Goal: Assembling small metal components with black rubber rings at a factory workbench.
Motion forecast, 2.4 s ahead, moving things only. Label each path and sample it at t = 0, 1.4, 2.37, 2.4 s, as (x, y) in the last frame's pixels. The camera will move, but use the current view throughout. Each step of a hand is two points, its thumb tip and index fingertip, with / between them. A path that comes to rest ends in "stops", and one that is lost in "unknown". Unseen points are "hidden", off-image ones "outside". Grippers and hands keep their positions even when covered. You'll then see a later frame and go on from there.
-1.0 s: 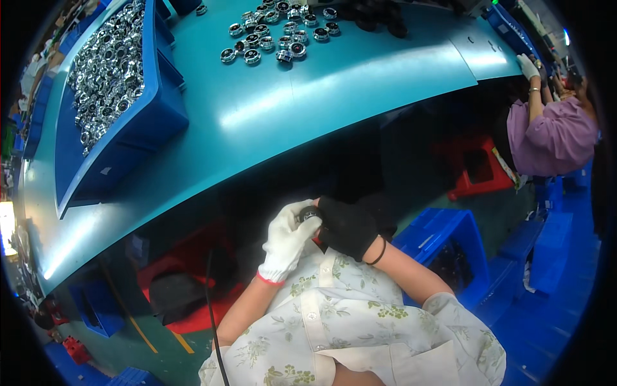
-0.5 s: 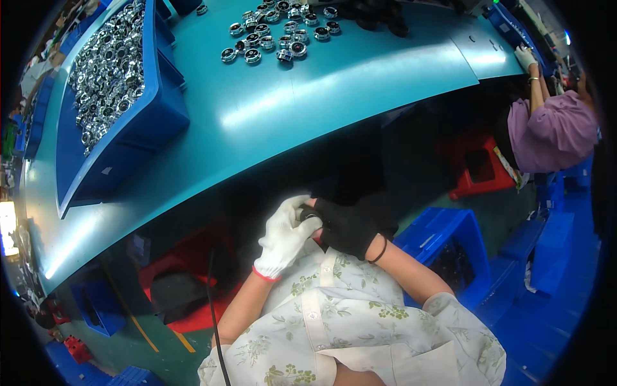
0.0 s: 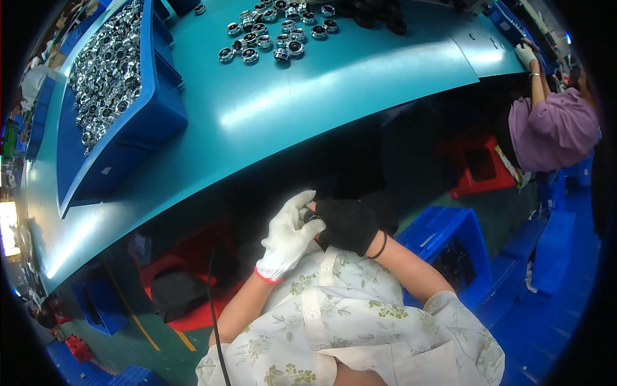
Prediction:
left hand: (321, 224)/(313, 195) (308, 223)/(305, 197) (319, 204)/(316, 190) (318, 204)/(316, 190)
right hand: (318, 230)/(313, 210) (316, 233)/(306, 207) (356, 29)/(358, 16) (360, 28)/(363, 16)

